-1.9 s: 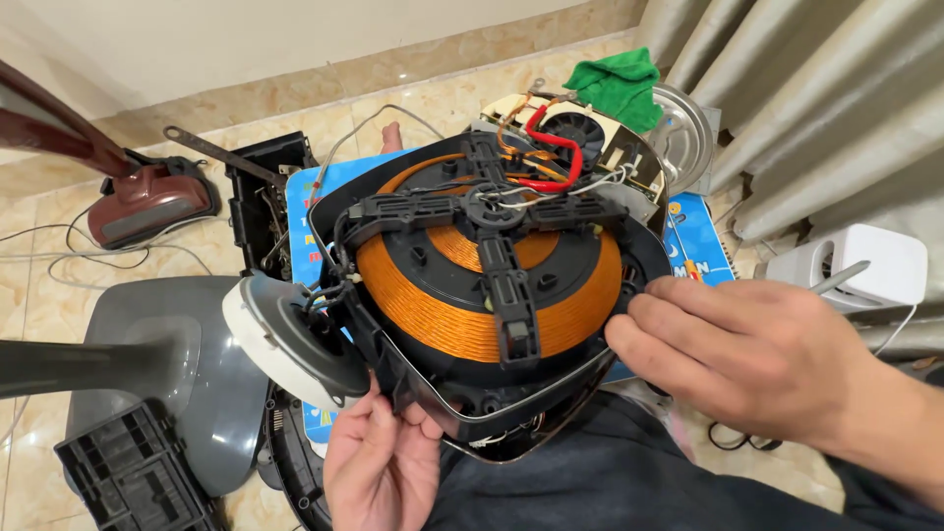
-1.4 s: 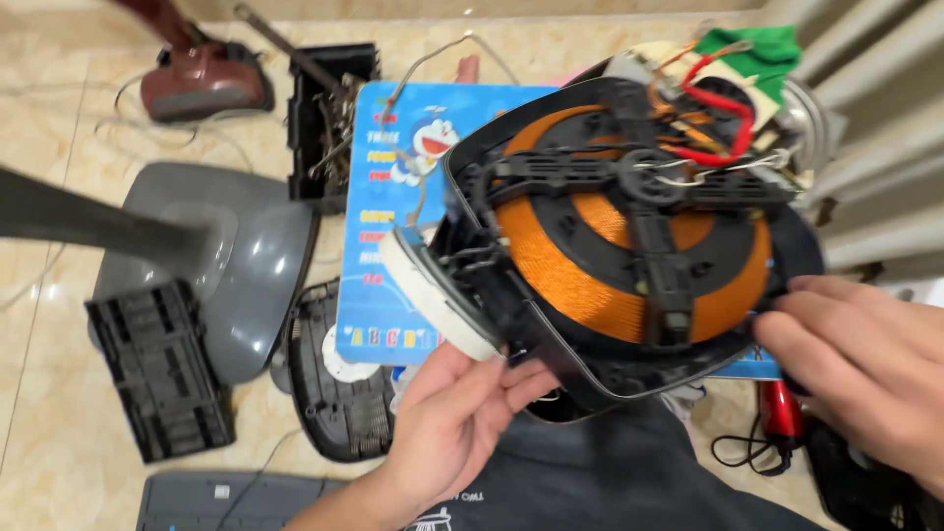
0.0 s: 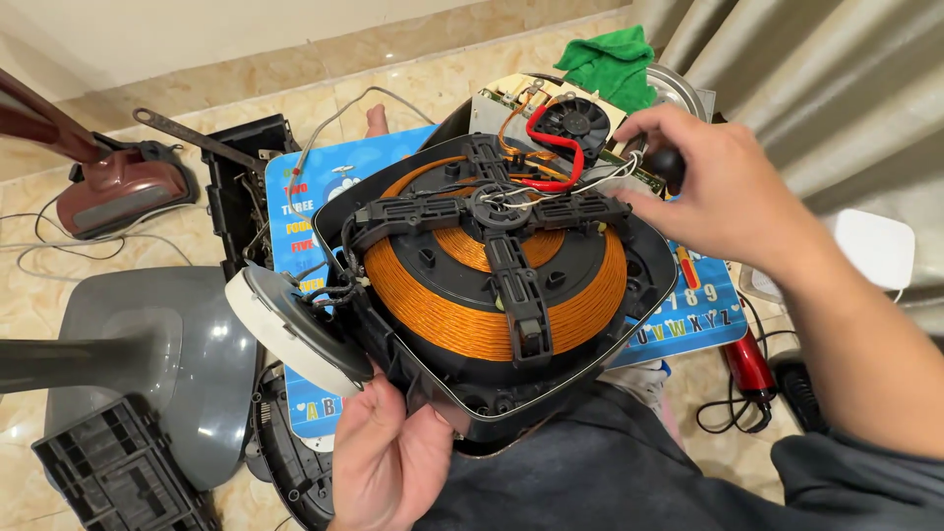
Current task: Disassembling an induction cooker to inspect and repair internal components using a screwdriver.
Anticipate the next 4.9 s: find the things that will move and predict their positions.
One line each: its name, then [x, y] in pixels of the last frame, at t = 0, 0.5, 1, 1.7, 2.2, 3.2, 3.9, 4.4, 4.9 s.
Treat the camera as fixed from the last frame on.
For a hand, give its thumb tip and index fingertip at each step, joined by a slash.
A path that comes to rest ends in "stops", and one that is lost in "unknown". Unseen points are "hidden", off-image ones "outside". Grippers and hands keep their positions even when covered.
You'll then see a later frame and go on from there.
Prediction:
black housing with copper induction coil and white cord reel: [494, 248] [456, 241] [403, 202] [505, 118] [546, 106] [515, 171] [492, 181] [500, 195] [487, 209]
black-handled screwdriver: [665, 162] [656, 161] [709, 141] [799, 153] [770, 157] [721, 238] [716, 252] [778, 256] [716, 388]
cream circuit board module with fan: [572, 133] [563, 123] [595, 65] [747, 50] [719, 101] [673, 185] [668, 197] [668, 214] [668, 214]
left hand: [388, 381]/[409, 332] [342, 399]/[348, 364] [285, 397]/[298, 334] [335, 230]/[344, 171] [376, 143]/[401, 96] [360, 209]/[389, 165] [318, 212]/[369, 171] [342, 239]/[379, 194] [357, 251]/[389, 204]
right hand: [612, 194]/[619, 146] [600, 171]/[610, 152] [604, 126]/[635, 106] [726, 114]/[766, 102] [706, 148]/[739, 125] [657, 246]/[677, 183] [653, 251]/[667, 188] [707, 226]/[719, 192] [786, 423]/[763, 401]

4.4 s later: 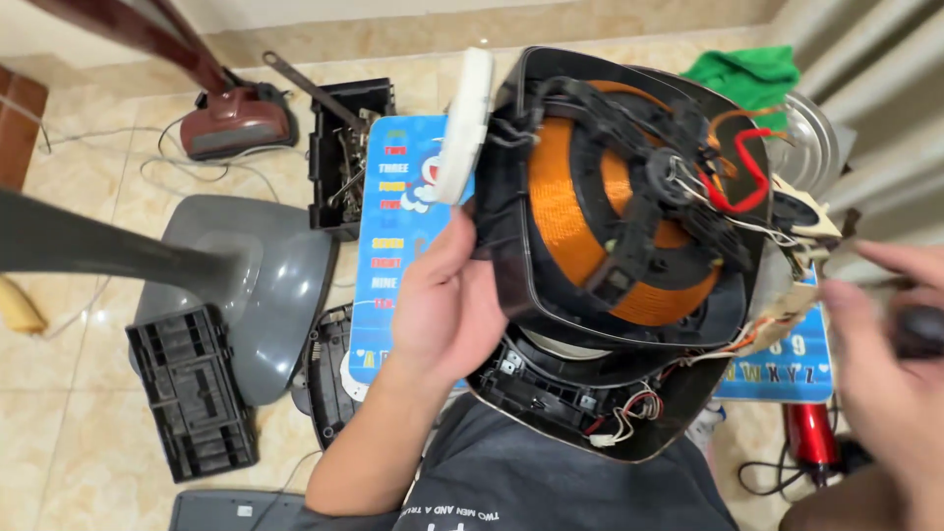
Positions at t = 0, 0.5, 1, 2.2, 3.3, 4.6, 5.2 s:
black housing with copper induction coil and white cord reel: [631, 199] [618, 210] [639, 232] [645, 238] [611, 236] stops
black-handled screwdriver: [917, 330] [805, 453] [578, 447] [509, 377] [570, 437] [581, 427] [746, 420]
left hand: [463, 210]/[505, 174] [476, 224]/[513, 185] [506, 231]/[539, 193] [506, 226]/[548, 176] [492, 292]/[534, 223] [489, 291]/[528, 241] [484, 277]/[512, 248]
right hand: [834, 280]/[860, 246] [887, 512]/[863, 481] [635, 446]/[599, 396] [494, 428]/[497, 404] [561, 466]/[557, 456] [562, 462]/[556, 450] [630, 378]/[689, 389]

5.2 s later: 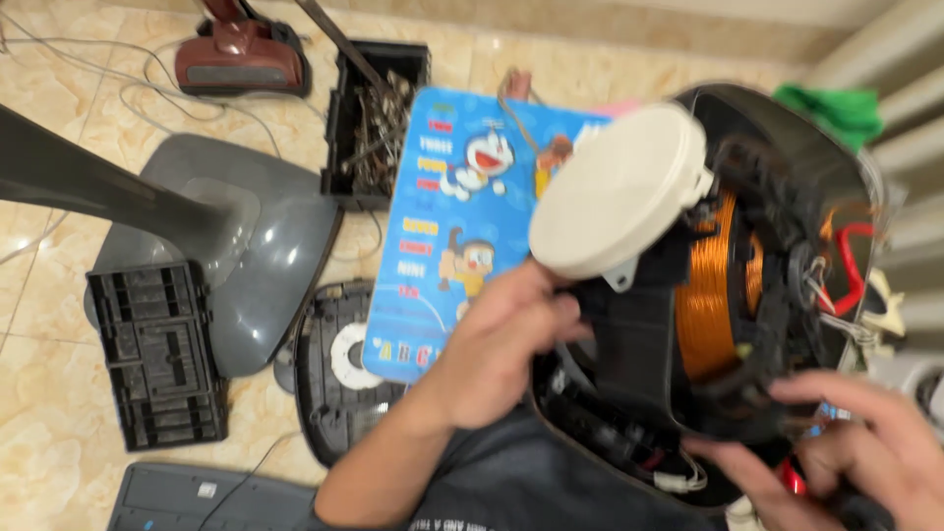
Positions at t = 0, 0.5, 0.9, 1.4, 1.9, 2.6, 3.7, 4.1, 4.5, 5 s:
black housing with copper induction coil and white cord reel: [723, 288] [726, 278] [712, 288] [733, 275] [712, 268] [730, 274] [732, 274] [736, 271] [740, 274] [743, 274]
black-handled screwdriver: [858, 510] [767, 529] [717, 525] [731, 526] [719, 522] [731, 529] stops
left hand: [574, 306]/[608, 275] [557, 294]/[565, 269] [549, 299]/[560, 280] [554, 309]/[590, 210] [519, 298]/[542, 266] [556, 325]/[554, 313] [552, 316]/[554, 310] [518, 294]/[547, 305] [523, 296]/[551, 299] [543, 302]/[554, 301]
right hand: [707, 434]/[783, 461] [687, 440]/[759, 480] [677, 432]/[716, 461] [683, 435]/[731, 470] [681, 436]/[708, 464] [676, 437]/[734, 479] [682, 432]/[740, 480] [676, 431]/[735, 476] stops

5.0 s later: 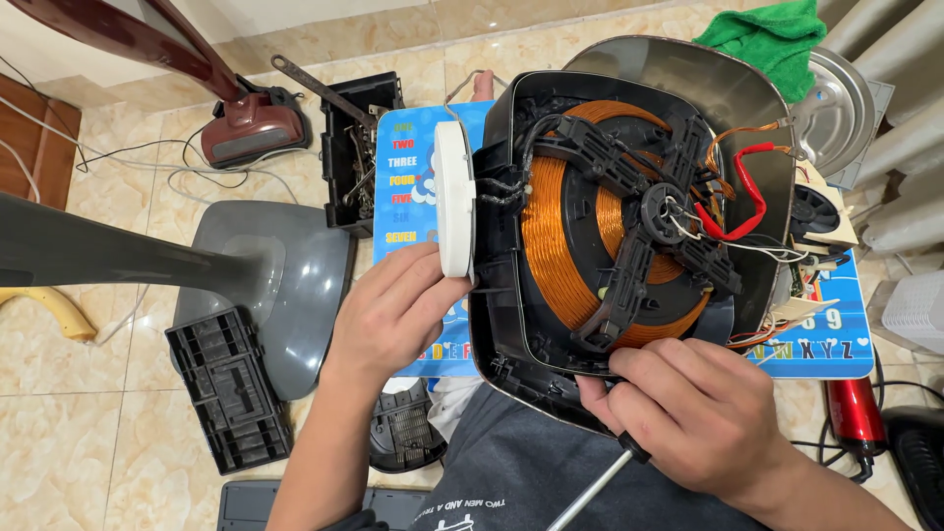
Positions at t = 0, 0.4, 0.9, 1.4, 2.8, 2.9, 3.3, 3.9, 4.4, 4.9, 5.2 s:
black housing with copper induction coil and white cord reel: [611, 224] [609, 224] [612, 219] [626, 224] [639, 229] [636, 224] [632, 216] stops
black-handled screwdriver: [630, 450] [629, 450] [631, 450] [688, 462] [737, 471] [736, 471] [732, 463] stops
left hand: [440, 284]/[460, 281] [440, 276]/[456, 282] [447, 260]/[453, 283] [453, 364]/[446, 350] [533, 416]/[539, 426] [537, 411]/[548, 424] [539, 406]/[551, 423] [567, 392]/[577, 404] [548, 405]/[574, 411] [557, 403]/[567, 410] [550, 405]/[547, 411]
right hand: [579, 375]/[635, 405] [580, 374]/[635, 405] [582, 372]/[643, 407] [599, 377]/[671, 408] [625, 374]/[692, 403] [627, 372]/[691, 399] [623, 371]/[701, 396] [622, 366]/[724, 411] stops

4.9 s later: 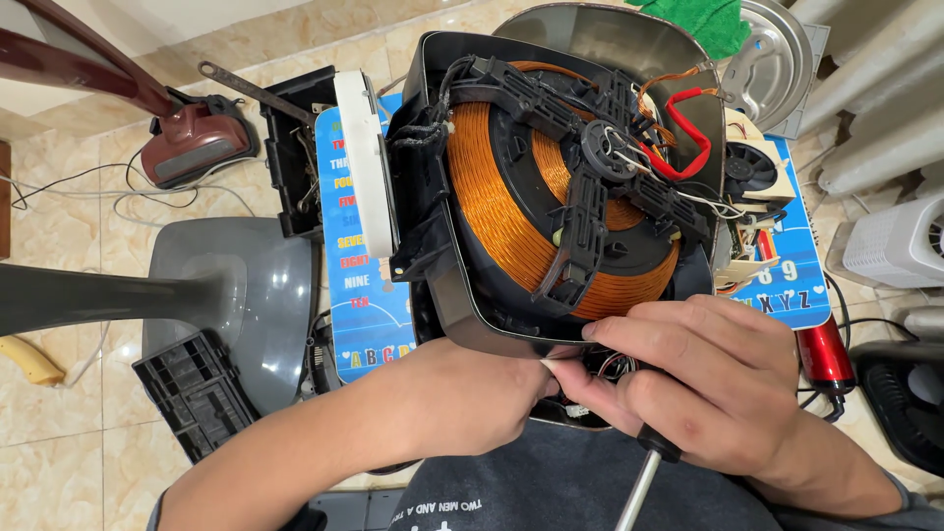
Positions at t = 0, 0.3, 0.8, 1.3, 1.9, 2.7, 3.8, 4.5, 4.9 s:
black housing with copper induction coil and white cord reel: [553, 192] [554, 190] [552, 195] [553, 192] [556, 196] [559, 197] [564, 197] [692, 140] [690, 146]
black-handled screwdriver: [658, 445] [658, 446] [657, 449] [656, 448] [660, 449] [661, 450] [666, 452] [864, 370] [852, 372]
left hand: [510, 394]/[521, 399] [505, 395]/[503, 402] [564, 379]/[559, 371] [566, 401]/[569, 379] [567, 396]/[573, 374] [576, 402]/[574, 375] [521, 388]/[538, 389] [353, 366]/[344, 371] [330, 347]/[321, 347]
right hand: [556, 358]/[649, 394] [557, 357]/[651, 393] [559, 360]/[652, 398] [557, 359]/[652, 396] [563, 360]/[655, 398] [562, 366]/[660, 400] [559, 363]/[667, 409] [830, 345]/[820, 336] [738, 327]/[724, 323]

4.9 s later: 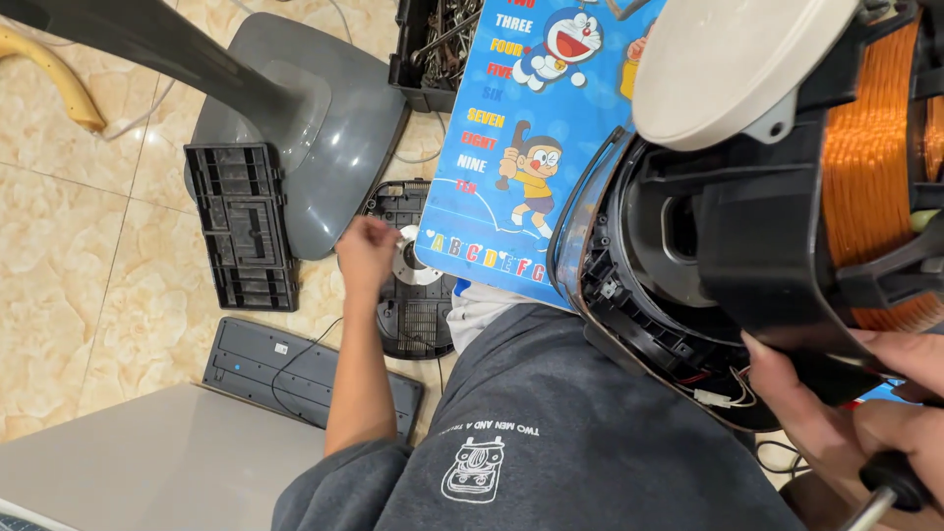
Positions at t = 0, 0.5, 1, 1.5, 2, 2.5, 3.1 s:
black housing with copper induction coil and white cord reel: [855, 199] [907, 207] [817, 215] [797, 211] [770, 195] [789, 205] [653, 224]
black-handled screwdriver: [889, 484] [796, 509] outside outside outside outside outside
left hand: [397, 233]/[388, 229] [765, 380]/[624, 171] [696, 282]/[578, 136] [685, 308]/[583, 142] [677, 301]/[535, 117] [695, 300]/[558, 111] [584, 203]/[456, 149]
right hand: [790, 394]/[781, 384] [724, 375]/[801, 447] [760, 440]/[841, 457] outside outside outside outside

